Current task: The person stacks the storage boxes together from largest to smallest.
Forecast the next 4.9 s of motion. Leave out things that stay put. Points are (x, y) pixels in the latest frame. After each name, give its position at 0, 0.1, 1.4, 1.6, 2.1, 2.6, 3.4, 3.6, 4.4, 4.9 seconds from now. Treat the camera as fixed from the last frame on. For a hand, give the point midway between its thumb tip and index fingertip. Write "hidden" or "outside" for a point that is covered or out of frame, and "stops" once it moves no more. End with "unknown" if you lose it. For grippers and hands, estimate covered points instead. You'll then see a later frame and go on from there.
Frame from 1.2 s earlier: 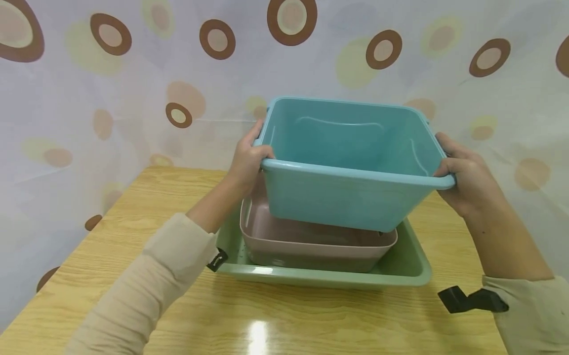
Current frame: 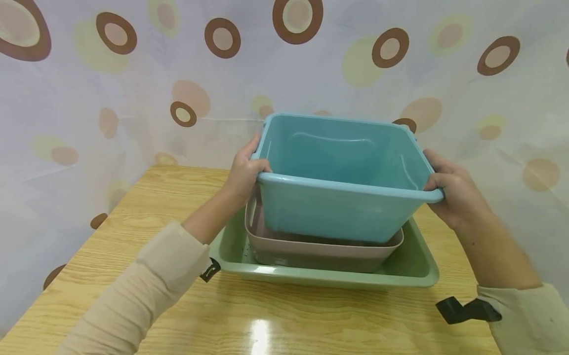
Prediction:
blue plastic storage box: (341, 178) (340, 180) (332, 193) (332, 195) (330, 196) (329, 198) (327, 201) stops
left hand: (272, 152) (271, 154) (267, 170) (266, 172) unknown
right hand: (426, 170) (424, 171) (411, 185) (410, 188) (408, 190) (405, 193) (401, 196) (400, 197) stops

